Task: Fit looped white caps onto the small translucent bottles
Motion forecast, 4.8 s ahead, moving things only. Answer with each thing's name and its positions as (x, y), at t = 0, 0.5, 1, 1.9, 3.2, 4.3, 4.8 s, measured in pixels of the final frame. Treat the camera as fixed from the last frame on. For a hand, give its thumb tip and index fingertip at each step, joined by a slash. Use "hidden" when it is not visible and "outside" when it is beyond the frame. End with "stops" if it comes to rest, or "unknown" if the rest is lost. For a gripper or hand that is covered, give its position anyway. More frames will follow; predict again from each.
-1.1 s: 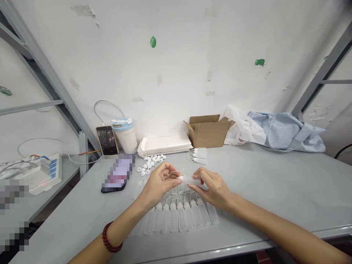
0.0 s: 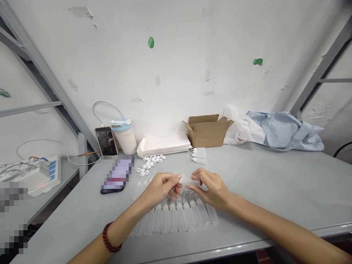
small translucent bottle: (190, 180) (190, 180) (190, 181) (191, 181) (197, 170) (202, 163) (202, 163)
looped white cap: (180, 178) (182, 179) (182, 180) (183, 182) (189, 170) (195, 162) (196, 162)
left hand: (181, 174)/(182, 190) (184, 180)/(186, 182) (185, 180)/(184, 190) (184, 181)/(182, 198) (166, 170)/(168, 171) (148, 172)/(149, 175) (155, 165)/(151, 166)
right hand: (191, 185)/(194, 182) (190, 185)/(193, 182) (192, 184)/(194, 183) (192, 183)/(191, 180) (195, 166)/(197, 170) (201, 164)/(201, 164) (190, 183)/(182, 182)

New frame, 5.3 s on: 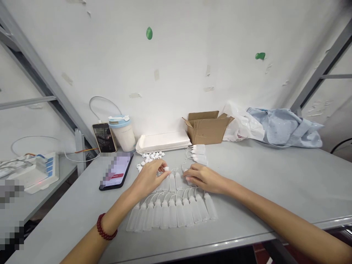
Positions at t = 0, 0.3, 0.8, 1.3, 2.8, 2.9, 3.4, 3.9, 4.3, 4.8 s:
looped white cap: (166, 169) (168, 170) (172, 172) (178, 175) (180, 177) (181, 177) (181, 178) (180, 177) (181, 176) (183, 179)
left hand: (169, 171)/(167, 171) (172, 173)/(169, 172) (177, 175)/(173, 174) (180, 178)/(178, 175) (182, 178)/(184, 182) (182, 176)/(182, 188) (183, 180)/(186, 179) (183, 178)/(183, 183) (183, 178)/(184, 186) (182, 184)/(186, 183)
right hand: (188, 178)/(183, 178) (189, 177)/(184, 174) (192, 179)/(185, 181) (193, 183)/(188, 186) (189, 174)/(192, 176) (189, 175)/(192, 176) (189, 173)/(191, 175) (187, 178)/(187, 180) (188, 176)/(187, 180) (189, 171)/(194, 183)

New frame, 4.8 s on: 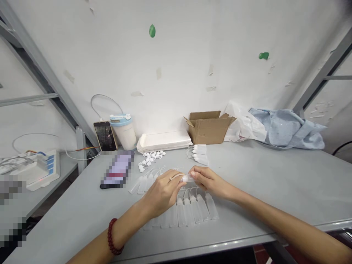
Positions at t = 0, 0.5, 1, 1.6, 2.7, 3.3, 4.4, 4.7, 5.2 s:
small translucent bottle: (191, 177) (190, 177) (191, 179) (203, 156) (202, 165) stops
small translucent bottle: (211, 207) (211, 207) (211, 207) (211, 207) (212, 207) (209, 185) (191, 178) stops
looped white cap: (184, 179) (184, 178) (184, 179) (197, 153) (196, 162) (196, 162) hidden hidden hidden
looped white cap: hidden hidden hidden hidden (154, 160) (169, 171) (183, 174) (183, 175) (182, 178)
left hand: (183, 183)/(187, 182) (184, 177)/(180, 192) (183, 183)/(185, 185) (141, 164)/(143, 166) (154, 162)/(155, 158) (170, 172)/(172, 171) (182, 174)/(181, 175) (182, 176)/(180, 175) (184, 175)/(181, 179)
right hand: (190, 171)/(195, 182) (190, 174)/(188, 181) (190, 173)/(198, 186) (201, 155)/(198, 154) (212, 195)/(229, 197) (206, 187)/(220, 191) (190, 181)/(190, 181) (190, 180)/(189, 183) (190, 182)/(189, 187)

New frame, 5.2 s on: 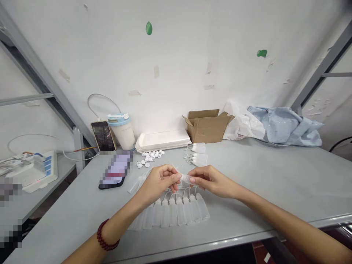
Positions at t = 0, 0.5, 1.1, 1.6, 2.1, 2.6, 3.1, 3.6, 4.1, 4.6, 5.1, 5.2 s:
left hand: (183, 174)/(180, 178) (183, 178)/(183, 178) (183, 179)/(185, 180) (184, 181)/(186, 182) (184, 178)/(184, 186) (184, 175)/(182, 189) (185, 180)/(183, 184) (185, 179)/(182, 196) (185, 186)/(184, 188) (182, 176)/(181, 188) (183, 180)/(178, 193) (183, 181)/(179, 193)
right hand: (189, 181)/(188, 186) (190, 177)/(188, 185) (190, 173)/(188, 180) (191, 172)/(190, 173) (191, 173)/(189, 178) (191, 172)/(189, 179) (192, 171)/(200, 184) (191, 172)/(192, 183) (191, 171)/(198, 185) (191, 174)/(187, 176) (191, 172)/(192, 181) (190, 172)/(194, 182)

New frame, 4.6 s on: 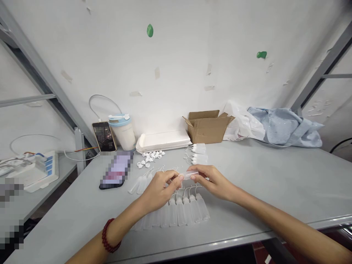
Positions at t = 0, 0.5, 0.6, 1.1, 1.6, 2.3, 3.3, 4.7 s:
small translucent bottle: (190, 175) (191, 177) (191, 177) (203, 150) stops
small translucent bottle: (203, 208) (203, 208) (203, 208) (203, 208) (203, 208) (203, 208) (204, 207) (194, 179)
looped white cap: (182, 176) (183, 178) (183, 179) (195, 149) stops
looped white cap: hidden hidden hidden hidden (149, 162) (148, 164) (177, 176) (185, 178)
left hand: (182, 177)/(181, 189) (183, 181)/(178, 194) (183, 182)/(179, 193) (147, 159)/(151, 161) (147, 165)/(151, 167) (147, 164)/(150, 165) (176, 179)/(179, 176) (183, 179)/(187, 180)
right hand: (191, 175)/(187, 176) (191, 173)/(193, 181) (190, 172)/(194, 183) (207, 148)/(205, 148) (204, 150)/(202, 148) (204, 151)/(204, 154) (204, 204)/(216, 203) (191, 180)/(186, 180)

